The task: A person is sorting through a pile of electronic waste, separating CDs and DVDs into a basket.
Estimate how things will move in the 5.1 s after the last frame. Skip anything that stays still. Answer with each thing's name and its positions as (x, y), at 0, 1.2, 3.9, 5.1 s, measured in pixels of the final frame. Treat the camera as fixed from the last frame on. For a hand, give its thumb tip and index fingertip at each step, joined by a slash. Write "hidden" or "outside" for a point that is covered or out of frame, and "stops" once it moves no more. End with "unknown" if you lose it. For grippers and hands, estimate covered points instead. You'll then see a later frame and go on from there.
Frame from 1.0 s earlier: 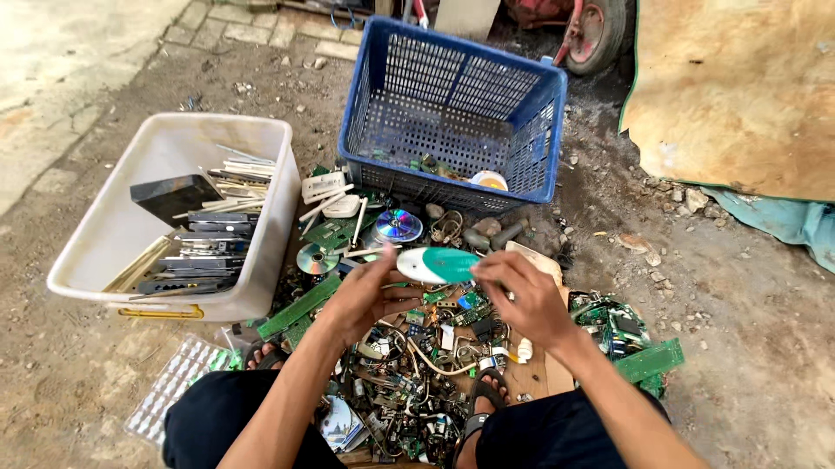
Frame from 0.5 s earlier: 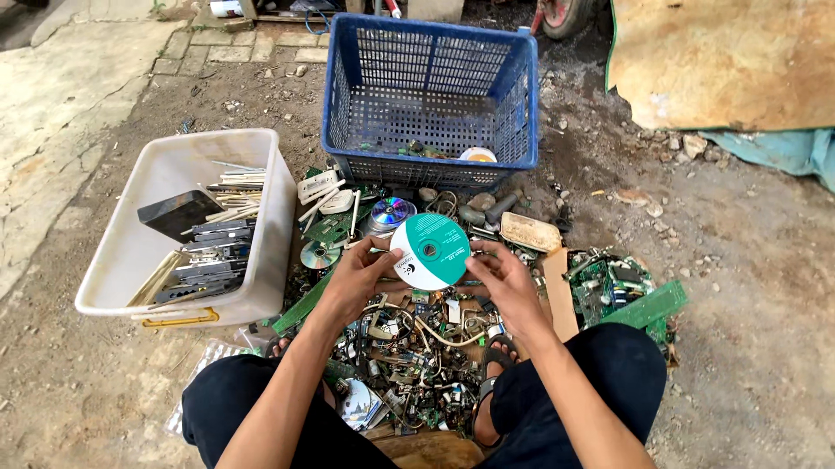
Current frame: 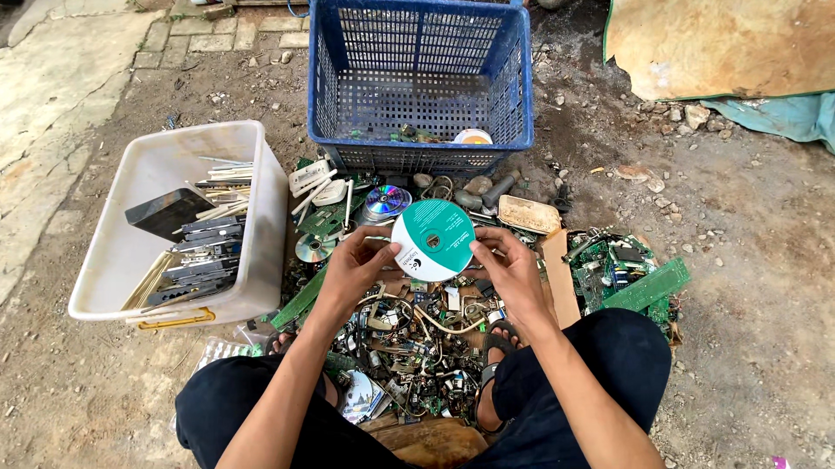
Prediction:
teal and white CD: (433, 240) (432, 229) (478, 139) (478, 139)
white DVD with shiny purple underside: (386, 201) (386, 201) (391, 202) (406, 188)
left hand: (401, 245)/(398, 235) (385, 233)/(385, 227) (412, 265)/(414, 252) (385, 205)/(384, 197)
right hand: (473, 245)/(473, 233) (468, 231)/(471, 227) (394, 220)/(389, 213) (452, 203)/(451, 193)

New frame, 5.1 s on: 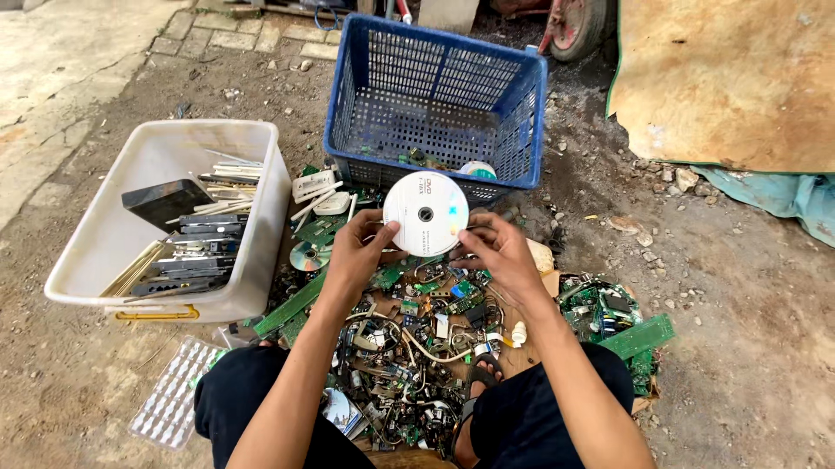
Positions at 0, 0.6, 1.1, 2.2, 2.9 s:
white DVD with shiny purple underside: (425, 214) (449, 238) (438, 219) (444, 220) (479, 138)
left hand: (396, 226)/(395, 218) (416, 227)/(413, 213) (405, 223)/(398, 205) (400, 220)/(401, 208) (402, 244)/(387, 220)
right hand: (462, 232)/(462, 222) (482, 218)/(477, 209) (476, 223)/(477, 214) (487, 232)/(495, 222) (504, 137)/(503, 133)

